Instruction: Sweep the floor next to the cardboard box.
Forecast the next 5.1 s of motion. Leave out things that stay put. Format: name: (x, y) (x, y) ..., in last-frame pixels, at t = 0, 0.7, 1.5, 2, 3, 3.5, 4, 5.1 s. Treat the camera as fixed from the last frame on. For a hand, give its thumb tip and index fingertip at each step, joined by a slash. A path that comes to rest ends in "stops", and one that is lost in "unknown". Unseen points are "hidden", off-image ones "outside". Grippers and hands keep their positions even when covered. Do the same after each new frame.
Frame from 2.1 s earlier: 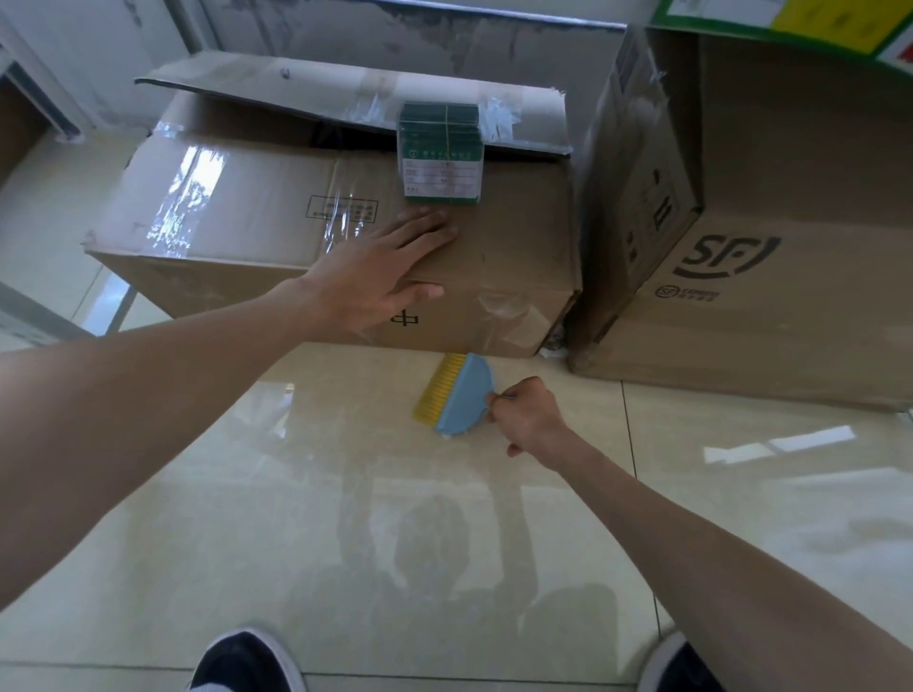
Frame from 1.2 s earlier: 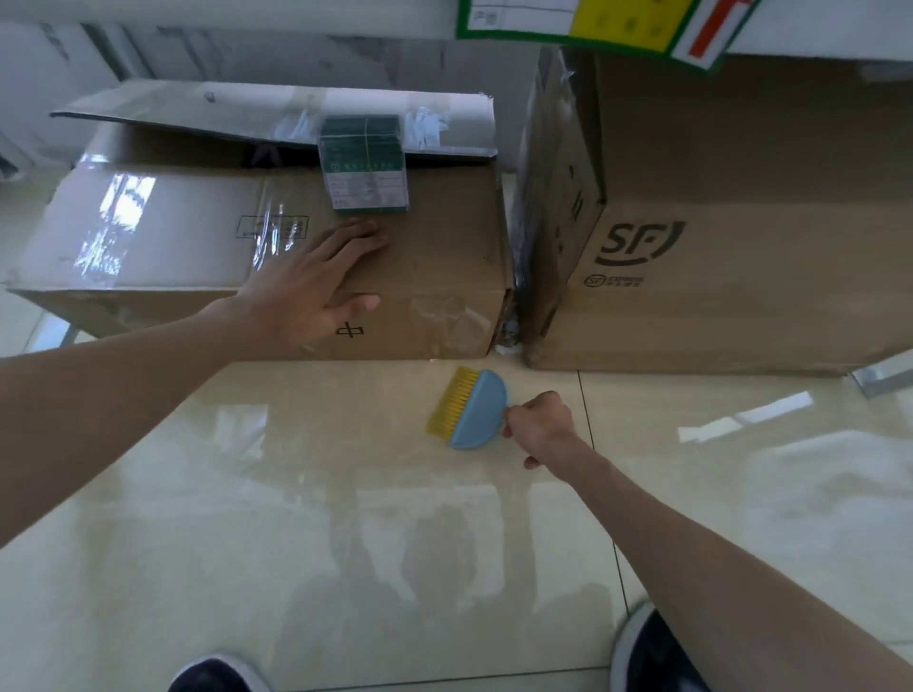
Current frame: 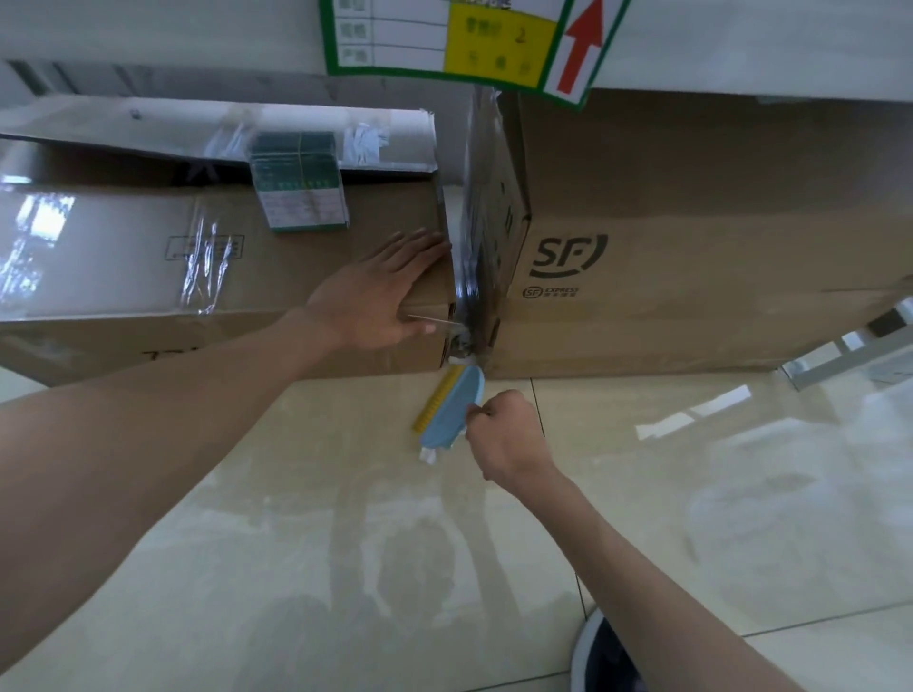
small blue broom with yellow bristles: (451, 407) (468, 302) (459, 382) (458, 330) (467, 187) (464, 274) (461, 376) (472, 333)
left hand: (438, 323)/(444, 235) (403, 329)/(434, 232) (408, 329)/(435, 231) (405, 326)/(437, 231) (411, 326)/(433, 232) (407, 328)/(436, 233) (402, 329)/(434, 234) (410, 331)/(437, 233)
right hand: (476, 409)/(484, 432) (452, 359)/(473, 339) (454, 409)/(462, 407) (454, 369)/(458, 366) (425, 255)/(434, 242) unknown

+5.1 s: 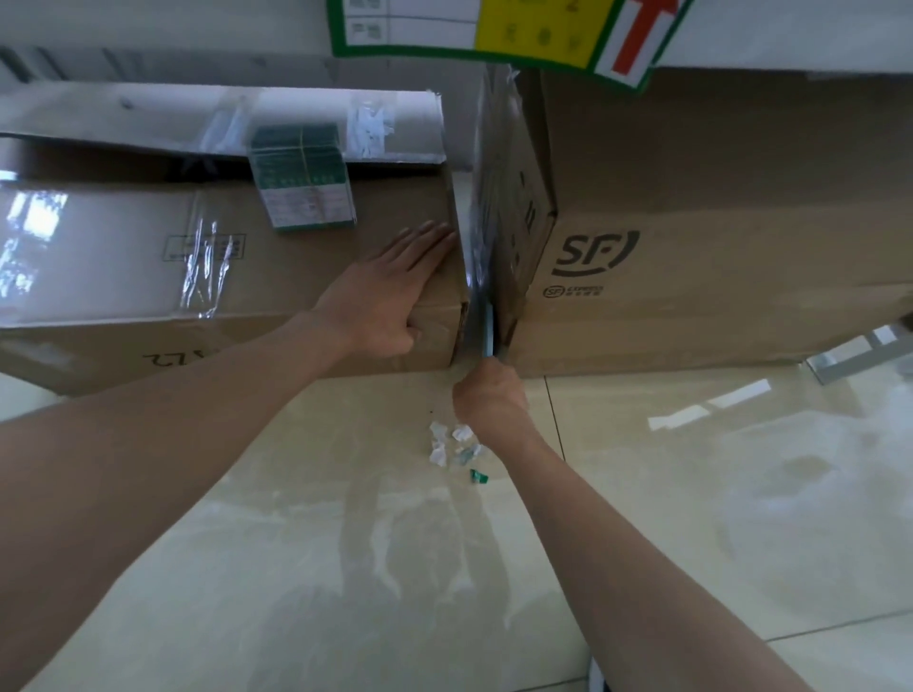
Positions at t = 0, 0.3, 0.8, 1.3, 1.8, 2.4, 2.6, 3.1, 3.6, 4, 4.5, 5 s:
small blue broom with yellow bristles: (485, 331) (480, 323) (478, 400) (489, 353) (477, 384) (413, 483) (446, 448) (531, 430) (610, 437) (536, 444) (531, 482) (570, 469)
left hand: (420, 330)/(448, 227) (418, 329)/(448, 228) (418, 330)/(447, 228) (423, 331)/(449, 227) (424, 329)/(448, 224) (429, 334)/(451, 226) (426, 337)/(452, 229) (426, 333)/(452, 226) (427, 337)/(451, 225) (429, 337)/(454, 222) (430, 337)/(454, 222) (496, 361)/(513, 185)
right hand: (477, 390)/(473, 393) (480, 372)/(474, 374) (499, 424)/(499, 418) (488, 400)/(485, 400) (507, 385)/(516, 425) (456, 470)/(470, 479) (487, 443)/(495, 443) (577, 437)/(577, 440) (666, 443)/(661, 454) (578, 438)/(592, 461) (582, 463)/(585, 461) (631, 452)/(626, 437)

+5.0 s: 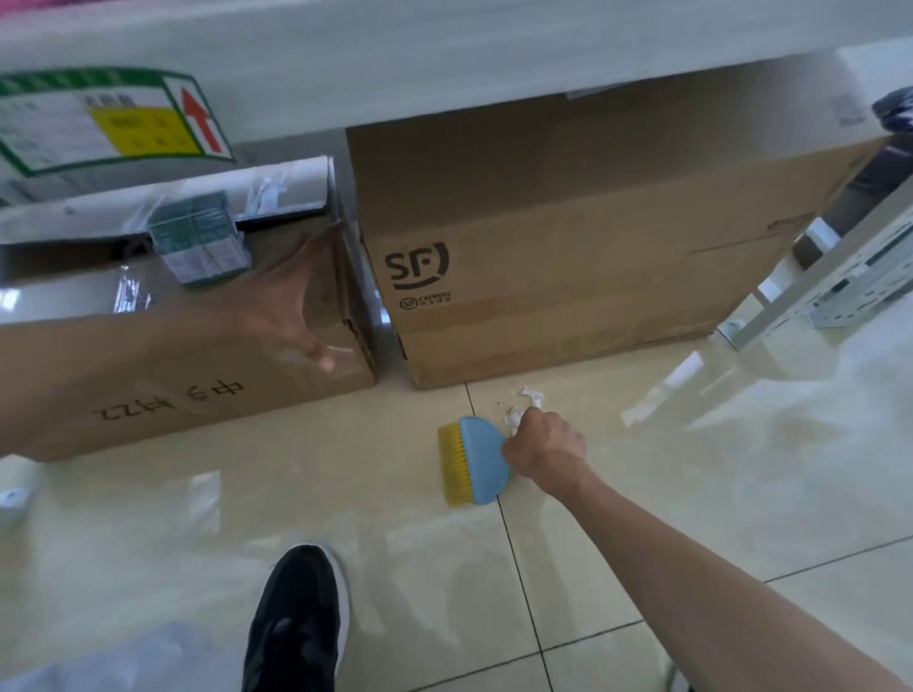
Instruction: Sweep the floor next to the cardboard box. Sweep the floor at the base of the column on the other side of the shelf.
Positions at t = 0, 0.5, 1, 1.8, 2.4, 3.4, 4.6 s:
small blue broom with yellow bristles: (475, 461) (507, 445) (558, 418) (625, 409) (772, 343) (747, 311) (778, 287)
left hand: (351, 367)/(351, 222) (516, 308)/(552, 172) (681, 273)/(751, 153) (766, 220)/(847, 110) (768, 204)/(847, 104) (776, 198)/(857, 100) (767, 211)/(856, 111)
right hand: (525, 437)/(526, 424) (552, 420)/(563, 408) (603, 395)/(612, 387) (675, 408)/(675, 418) (815, 331)/(807, 341) (758, 328)/(758, 331) (800, 321)/(780, 316)

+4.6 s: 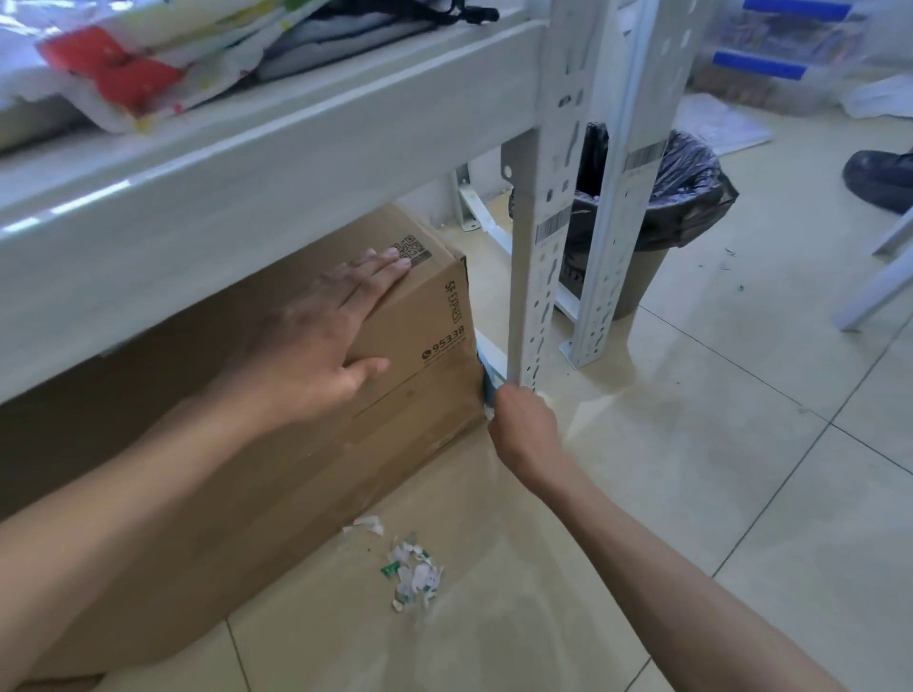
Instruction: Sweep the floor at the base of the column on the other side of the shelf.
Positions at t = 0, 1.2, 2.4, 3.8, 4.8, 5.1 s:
small blue broom with yellow bristles: (491, 382) (489, 398) (510, 327) (567, 424) (494, 490) (475, 489)
left hand: (389, 361)/(404, 252) (393, 354)/(402, 246) (390, 349)/(396, 240) (388, 345)/(396, 242) (384, 337)/(391, 237) (383, 336)/(390, 237)
right hand: (519, 413)/(507, 408) (510, 438)/(503, 425) (569, 330)/(565, 340) (607, 409)/(602, 412) (457, 502)/(446, 502) (445, 460)/(441, 461)

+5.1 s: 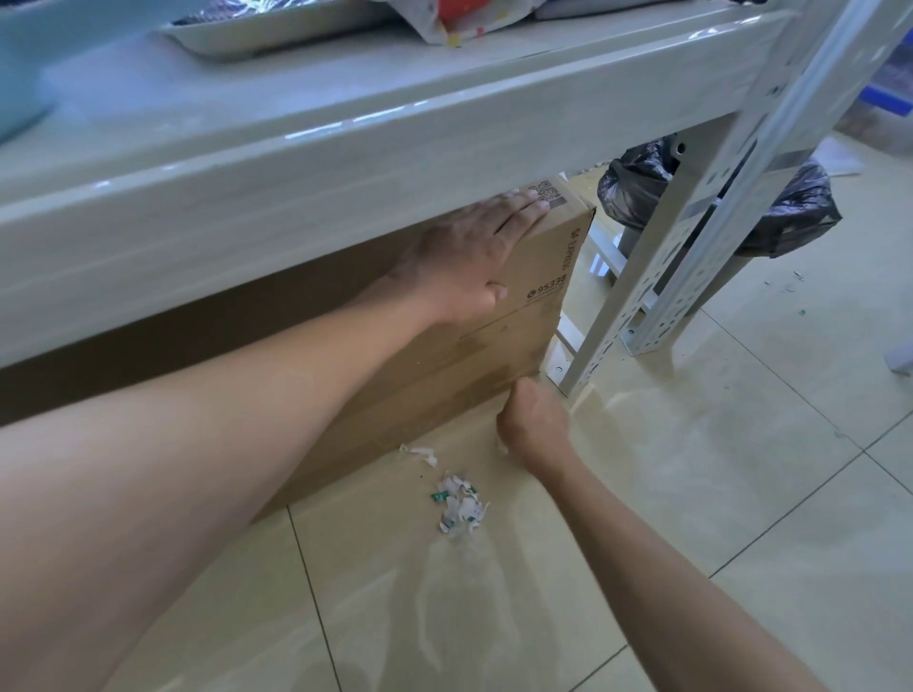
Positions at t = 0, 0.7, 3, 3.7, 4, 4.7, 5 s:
small blue broom with yellow bristles: (538, 440) (500, 431) (475, 470) (460, 514) (464, 542) hidden hidden
small blue dustpan: (21, 78) (21, 78) (21, 78) (21, 78) (21, 78) (21, 78) outside
left hand: (508, 281)/(541, 190) (506, 282)/(542, 188) (426, 311)/(434, 197) (342, 392)/(332, 270) (289, 486)/(284, 325) unknown
right hand: (522, 408)/(517, 408) (481, 455)/(468, 453) (523, 512)/(499, 490) (510, 536)/(505, 521) (550, 516)/(548, 527) unknown

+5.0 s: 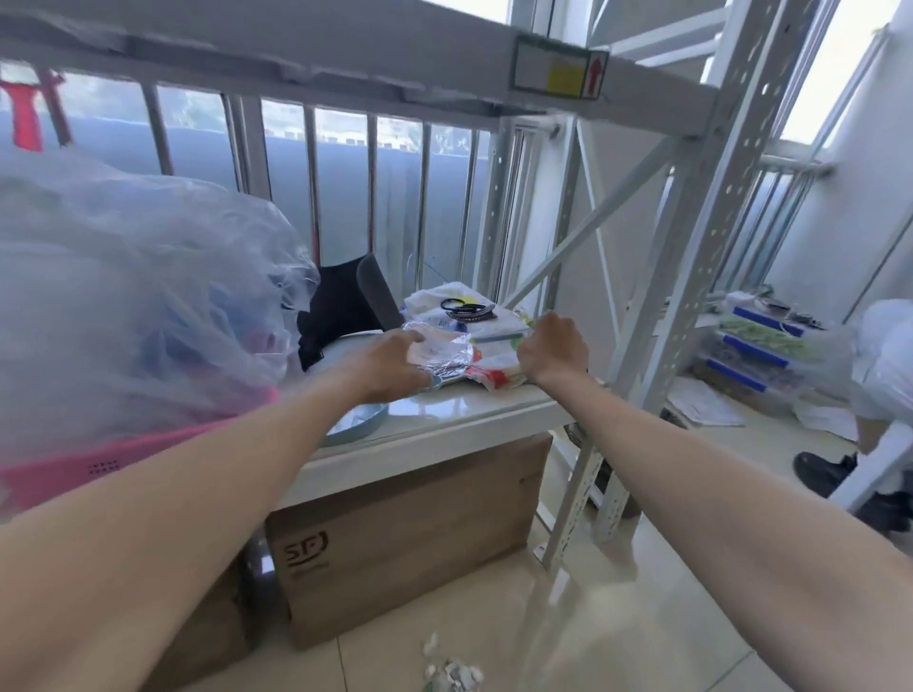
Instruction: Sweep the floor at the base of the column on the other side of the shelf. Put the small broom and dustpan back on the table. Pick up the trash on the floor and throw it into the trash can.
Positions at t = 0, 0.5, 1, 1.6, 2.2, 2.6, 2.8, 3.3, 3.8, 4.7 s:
small blue broom with yellow bristles: (496, 335) (505, 355) (543, 360) hidden hidden hidden hidden hidden hidden hidden
trash can lined with white and red bag: hidden hidden outside outside outside outside outside (701, 668) (615, 604) (622, 600)
left hand: (436, 380)/(423, 335) (447, 347)/(428, 335) (685, 438)/(647, 399) outside outside outside (751, 664)/(730, 684) (638, 597)/(633, 601) (560, 551)/(555, 552) outside/(431, 617)
right hand: (539, 341)/(537, 344) (523, 350)/(527, 352) (853, 437)/(858, 444) outside outside outside outside (785, 656)/(803, 666) (688, 571)/(696, 581) outside/(466, 665)

